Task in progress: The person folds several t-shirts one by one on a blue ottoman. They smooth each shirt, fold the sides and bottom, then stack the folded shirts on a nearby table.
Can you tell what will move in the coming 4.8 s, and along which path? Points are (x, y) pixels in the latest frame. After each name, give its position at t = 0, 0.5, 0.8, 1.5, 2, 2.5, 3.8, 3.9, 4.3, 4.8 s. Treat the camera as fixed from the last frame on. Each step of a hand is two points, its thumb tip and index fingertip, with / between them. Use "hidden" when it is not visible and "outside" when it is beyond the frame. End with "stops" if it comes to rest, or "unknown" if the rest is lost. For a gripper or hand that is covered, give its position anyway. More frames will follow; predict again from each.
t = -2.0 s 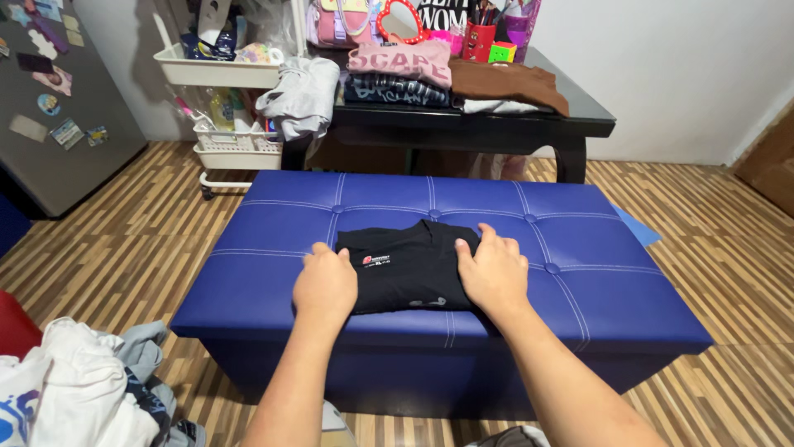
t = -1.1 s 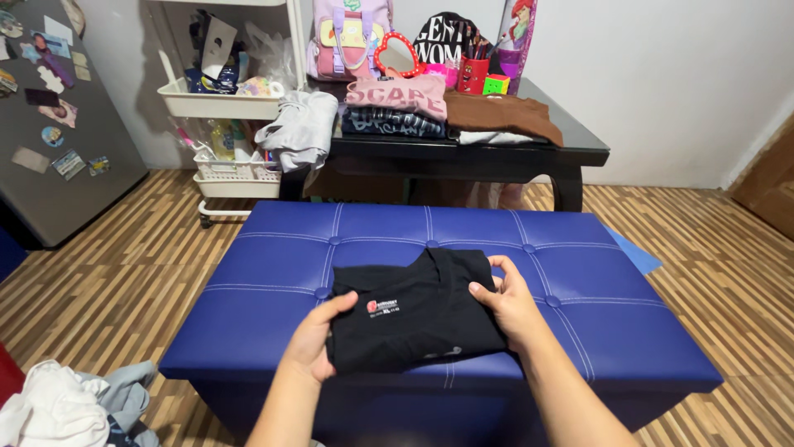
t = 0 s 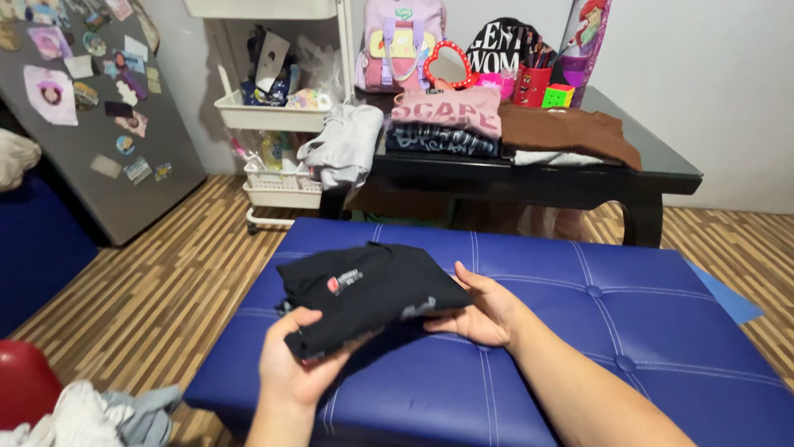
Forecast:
black t-shirt: (370, 296) (327, 72) (333, 78) (347, 116) (361, 121) stops
left hand: (312, 314)/(347, 287) (304, 82)/(315, 66) (329, 111)/(321, 92) (326, 132)/(329, 158) (352, 136)/(339, 136) (395, 262)/(385, 259) outside outside outside outside
right hand: (458, 264)/(422, 280) (472, 267)/(440, 274) (474, 277)/(444, 284) (472, 276)/(446, 278) (468, 281)/(445, 285) (450, 277)/(440, 270) outside outside outside outside

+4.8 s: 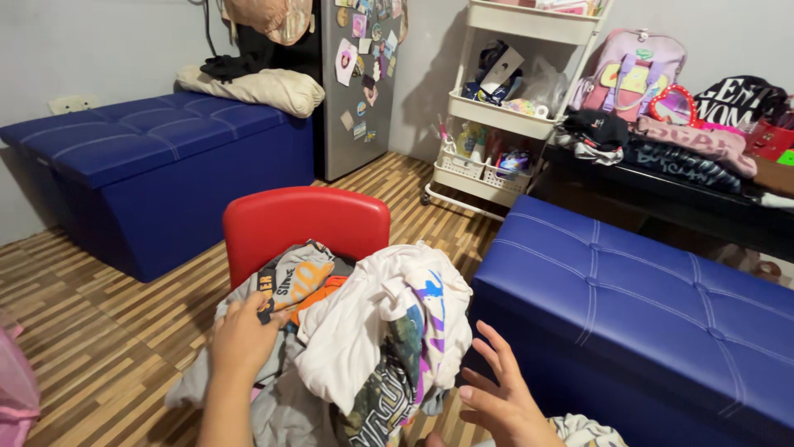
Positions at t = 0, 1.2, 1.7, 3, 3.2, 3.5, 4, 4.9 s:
gray t-shirt with orange print: (267, 310) (368, 220) (652, 253) (741, 333) (732, 334) (754, 356) (715, 353) (740, 315)
left hand: (284, 315)/(264, 300) (308, 181)/(324, 179) (582, 209)/(599, 211) (667, 305)/(676, 275) (685, 344)/(705, 323) (615, 300)/(630, 281) (778, 369)/(755, 325) (650, 222)/(671, 210)
right hand: (462, 388)/(481, 327) (419, 355)/(466, 298) (651, 332)/(633, 271) outside outside outside outside outside

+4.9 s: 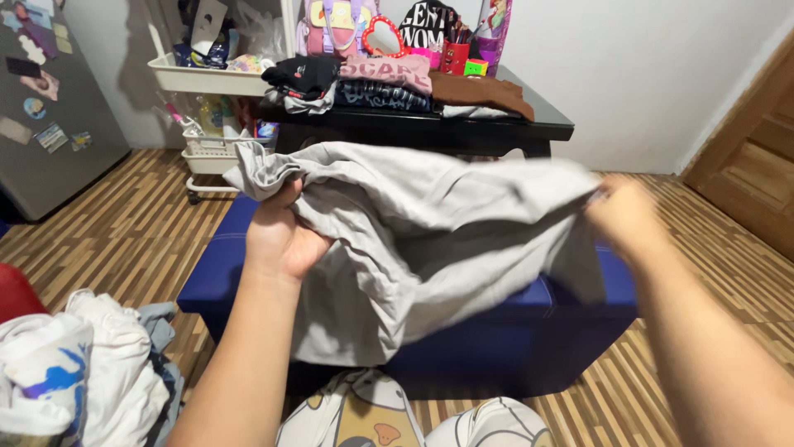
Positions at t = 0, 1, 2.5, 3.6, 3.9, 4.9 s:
gray t-shirt with orange print: (409, 236) (402, 270) (421, 242) (408, 255) (413, 267) (397, 252)
left hand: (298, 179)/(318, 160) (268, 281)/(227, 271) (333, 215)/(291, 182) (210, 337)/(225, 336) (227, 338)/(208, 321) (280, 191)/(255, 178)
right hand: (586, 201)/(590, 191) (424, 209)/(421, 195) (526, 225)/(554, 204) (583, 302)/(575, 296) (585, 328)/(577, 323) (483, 254)/(489, 232)

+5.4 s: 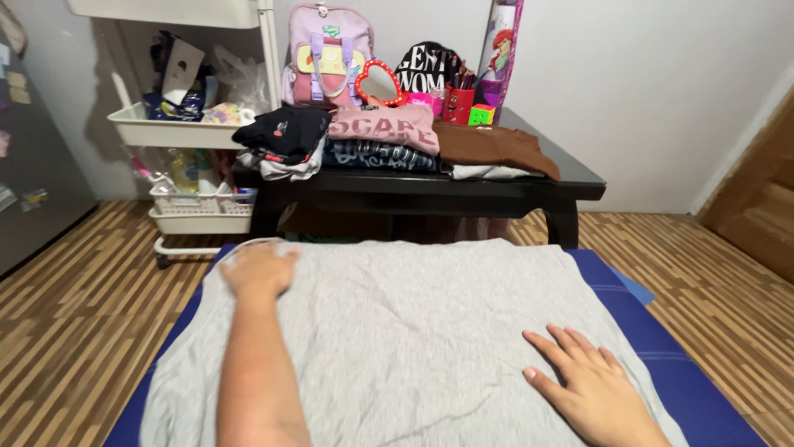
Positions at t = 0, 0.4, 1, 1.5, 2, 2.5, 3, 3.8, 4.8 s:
gray t-shirt with orange print: (403, 341) (409, 349) (405, 372) (402, 373) (410, 386) (405, 404) (416, 430) outside (409, 354)
left hand: (296, 251)/(271, 238) (289, 260)/(269, 245) (275, 387)/(245, 349) outside outside outside outside outside (146, 432)/(135, 417)
right hand: (529, 372)/(532, 335) (529, 376)/(533, 333) (532, 383)/(541, 340) (645, 433)/(663, 404) outside outside outside outside (680, 427)/(664, 414)

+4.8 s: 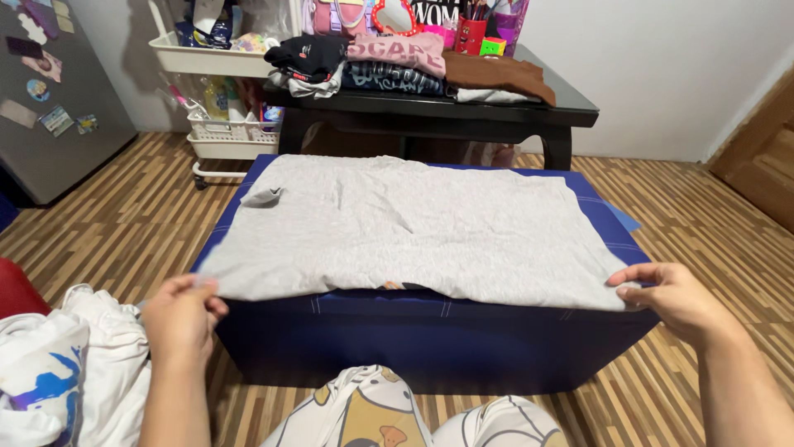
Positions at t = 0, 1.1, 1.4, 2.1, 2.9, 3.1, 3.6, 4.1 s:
gray t-shirt with orange print: (409, 233) (429, 227) (431, 229) (427, 219) (424, 222) (423, 220) (424, 221) (430, 225)
left hand: (213, 279)/(203, 271) (284, 201)/(268, 192) (288, 204)/(267, 209) (241, 237)/(226, 240) (245, 225)/(229, 236) (239, 238)/(230, 240) (220, 237)/(207, 228) (404, 255)/(391, 228)
right hand: (620, 293)/(611, 285) (581, 224)/(584, 207) (583, 225)/(605, 212) (611, 251)/(619, 251) (597, 223)/(606, 230) (598, 223)/(608, 229) (594, 228)/(613, 211) (457, 266)/(445, 237)

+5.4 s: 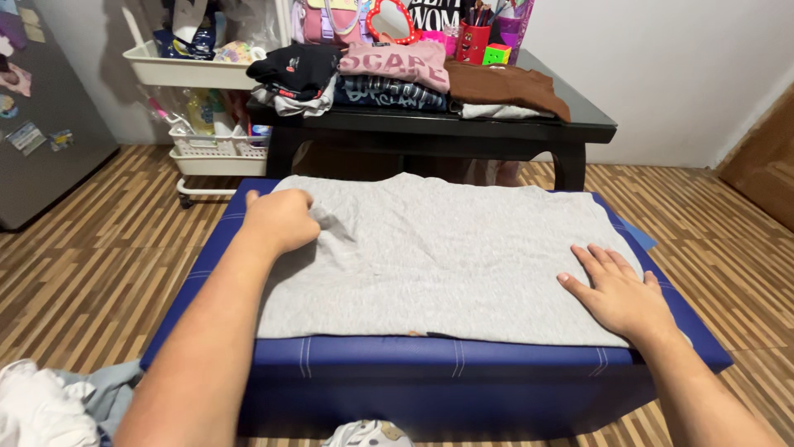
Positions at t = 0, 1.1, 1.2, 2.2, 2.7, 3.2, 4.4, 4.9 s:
gray t-shirt with orange print: (440, 261) (437, 259) (437, 259) (429, 271) (432, 281) (439, 275) (429, 281) (429, 278)
left hand: (307, 227)/(306, 220) (351, 284)/(353, 259) (351, 282)/(353, 256) (303, 208)/(263, 196) (276, 199)/(263, 200) (267, 174)/(268, 174) (233, 250)/(244, 245) (253, 265)/(245, 272)
right hand: (561, 279)/(579, 246) (563, 278)/(577, 246) (563, 278)/(577, 247) (564, 213)/(612, 204) (581, 202)/(606, 190) (614, 193)/(618, 188) (650, 267)/(641, 261) (638, 289)/(636, 285)

